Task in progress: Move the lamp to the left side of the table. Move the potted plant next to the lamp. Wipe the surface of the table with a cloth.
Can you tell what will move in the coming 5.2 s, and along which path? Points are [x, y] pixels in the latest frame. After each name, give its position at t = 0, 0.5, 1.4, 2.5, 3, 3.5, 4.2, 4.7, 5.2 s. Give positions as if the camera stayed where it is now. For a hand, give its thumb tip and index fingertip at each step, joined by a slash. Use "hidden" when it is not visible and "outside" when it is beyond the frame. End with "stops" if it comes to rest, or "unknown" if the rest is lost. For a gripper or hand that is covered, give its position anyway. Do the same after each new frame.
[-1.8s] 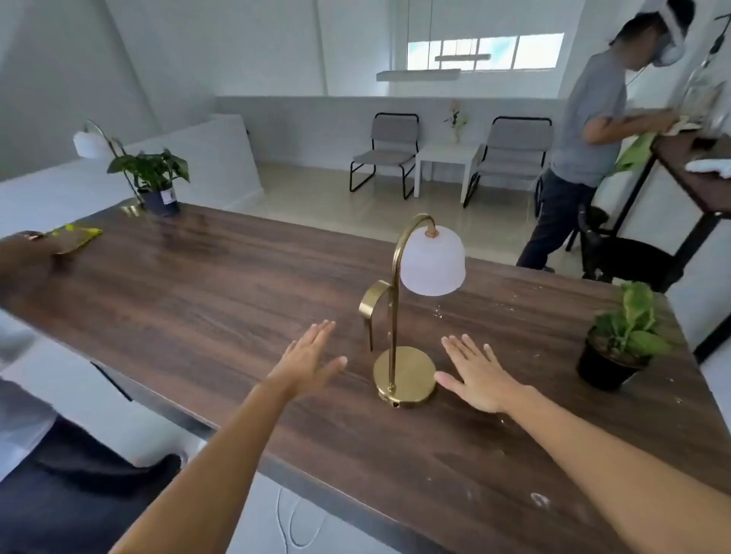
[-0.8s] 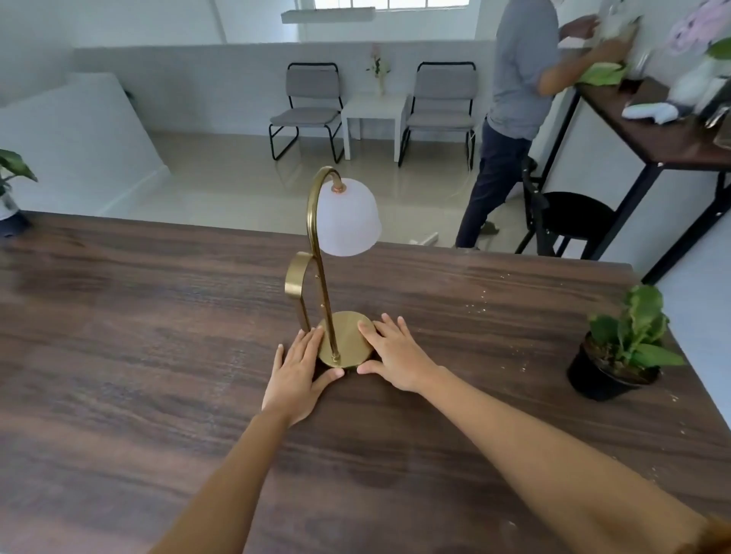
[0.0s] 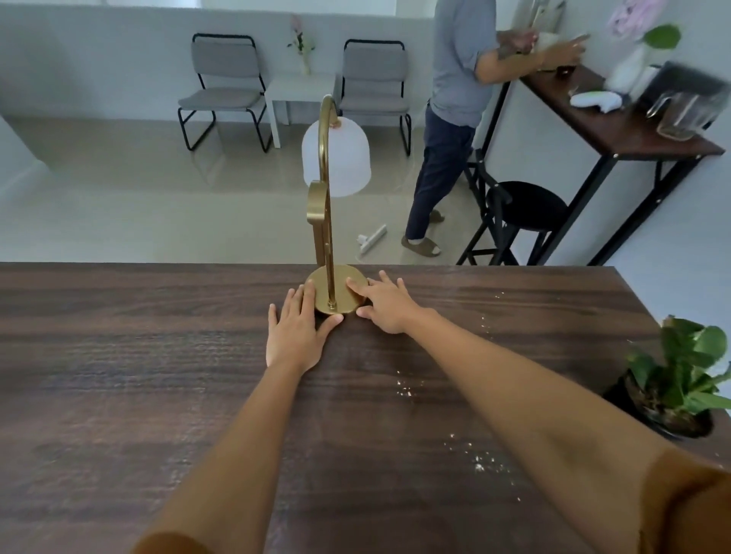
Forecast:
brass lamp with white shade: [329, 208] [326, 237] stops
small green plant in black pot: [672, 385] [672, 385] [583, 329] [418, 256] stops
dark gray cloth: outside outside outside outside outside outside outside outside [546, 481]
left hand: [337, 312]/[308, 281] [399, 387]/[366, 350] [573, 357]/[551, 330] [356, 438]/[338, 397] outside outside outside outside outside
right hand: [359, 309]/[349, 275] [527, 452]/[519, 416] [608, 364]/[589, 347] [672, 445]/[652, 411] outside outside outside outside [498, 420]/[513, 389]

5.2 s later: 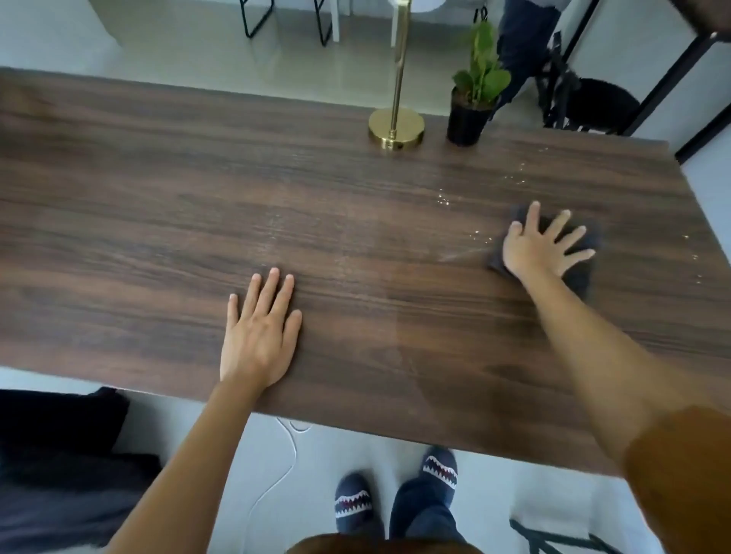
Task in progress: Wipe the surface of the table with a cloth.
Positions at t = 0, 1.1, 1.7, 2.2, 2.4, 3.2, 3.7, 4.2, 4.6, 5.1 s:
dark gray cloth: [546, 251] [469, 403] [371, 336] [515, 265] [450, 316] [682, 352] [644, 219] [658, 155] [663, 189] [568, 130]
left hand: [293, 312]/[286, 277] [289, 310]/[286, 276] [281, 307]/[279, 277] [284, 305]/[280, 275] [322, 282]/[317, 252] [520, 249]/[499, 218] [537, 259]/[514, 226] [509, 246]/[487, 214] stops
right hand: [518, 223]/[537, 208] [419, 408]/[407, 364] [326, 327]/[326, 291] [478, 236]/[497, 216] [401, 306]/[402, 271] [602, 358]/[591, 320] [576, 212]/[583, 190] [614, 147]/[636, 139] [623, 200]/[625, 178] [536, 138]/[537, 121]

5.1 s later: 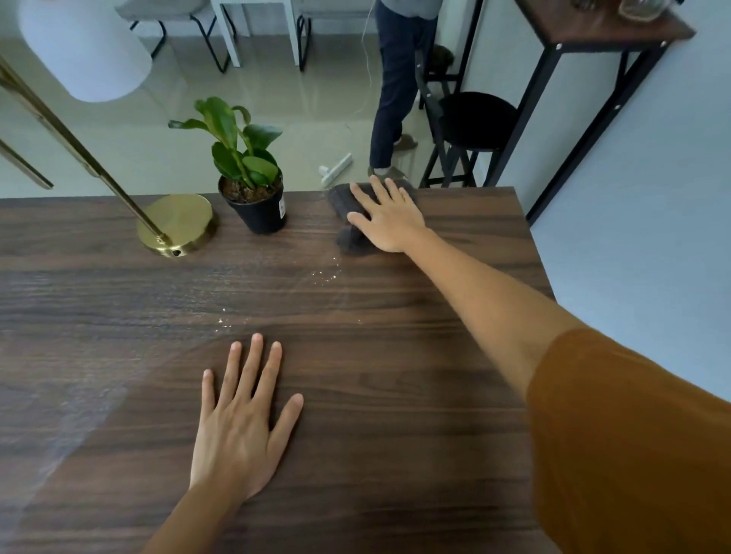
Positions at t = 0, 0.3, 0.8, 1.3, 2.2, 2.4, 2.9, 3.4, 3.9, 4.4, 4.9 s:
dark gray cloth: [368, 212] [487, 206] [373, 315] [324, 219] [425, 350] [491, 305] [338, 403] [155, 389] [238, 300] [328, 356] [188, 537]
left hand: [293, 396]/[272, 344] [295, 393]/[273, 345] [244, 397]/[225, 343] [127, 409]/[91, 374] [129, 410]/[90, 374] [130, 409]/[91, 373] [36, 438]/[33, 397] outside outside outside outside
right hand: [352, 213]/[358, 186] [455, 192]/[474, 174] [341, 328]/[324, 296] [283, 220]/[292, 194] [388, 370]/[379, 328] [439, 308]/[467, 275] [276, 448]/[275, 392] [59, 425]/[69, 373] [151, 307]/[206, 279] [233, 386]/[260, 334] outside

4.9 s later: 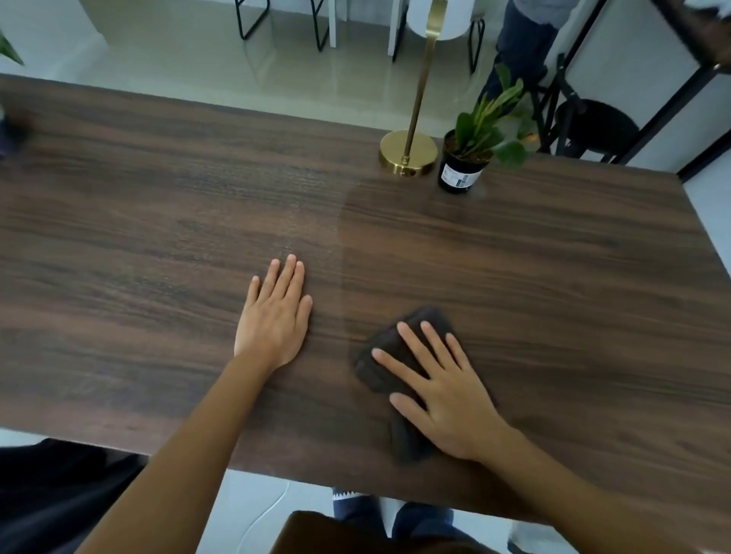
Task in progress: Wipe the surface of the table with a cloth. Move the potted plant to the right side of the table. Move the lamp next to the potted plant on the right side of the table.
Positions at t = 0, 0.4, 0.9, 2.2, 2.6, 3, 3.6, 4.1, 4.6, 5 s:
brass lamp with white shade: [423, 82] [423, 82] [423, 82] [423, 82] [423, 82] [423, 82] [423, 82] [423, 82] [421, 57] [454, 54]
small green plant in black pot: [474, 144] [474, 144] [474, 144] [474, 144] [475, 144] [572, 133] [697, 155] stops
dark gray cloth: [420, 379] [430, 258] [645, 440] outside outside outside outside hidden hidden hidden
left hand: [305, 296]/[296, 262] [282, 320]/[282, 294] [406, 342]/[388, 307] [457, 192]/[436, 177] [459, 169]/[448, 144] [557, 151]/[548, 130] [673, 172]/[665, 155] [519, 168]/[508, 156] [423, 178]/[395, 157] [441, 162]/[406, 144]
right hand: [395, 391]/[382, 350] [395, 257]/[415, 230] [640, 447]/[651, 400] [565, 244]/[569, 222] [481, 180]/[479, 170] [574, 162]/[562, 169] [697, 180]/[677, 189] [572, 180]/[570, 175] [442, 164]/[427, 141] [466, 193]/[448, 165]

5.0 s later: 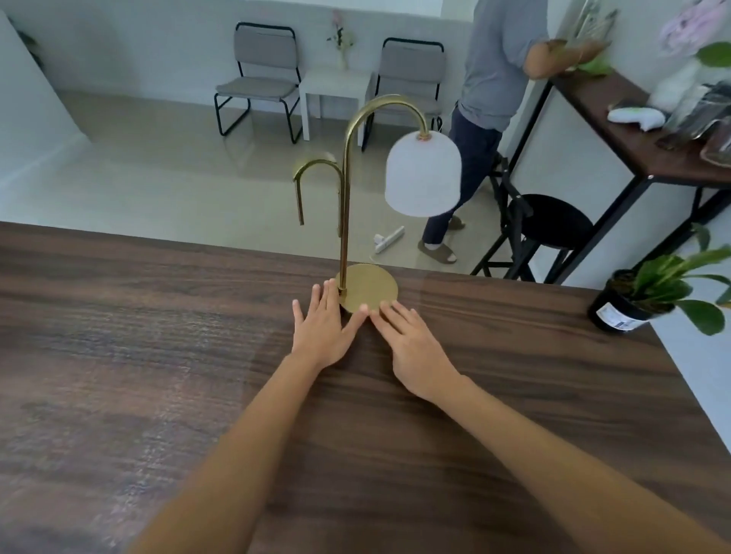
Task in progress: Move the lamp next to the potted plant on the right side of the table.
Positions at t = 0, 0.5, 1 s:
brass lamp with white shade: [356, 208] [435, 231] [562, 239]
left hand: [364, 305]/[331, 279] [416, 312]/[396, 276] [507, 334]/[486, 290]
right hand: [396, 339]/[374, 307] [435, 310]/[436, 287] [529, 324]/[540, 301]

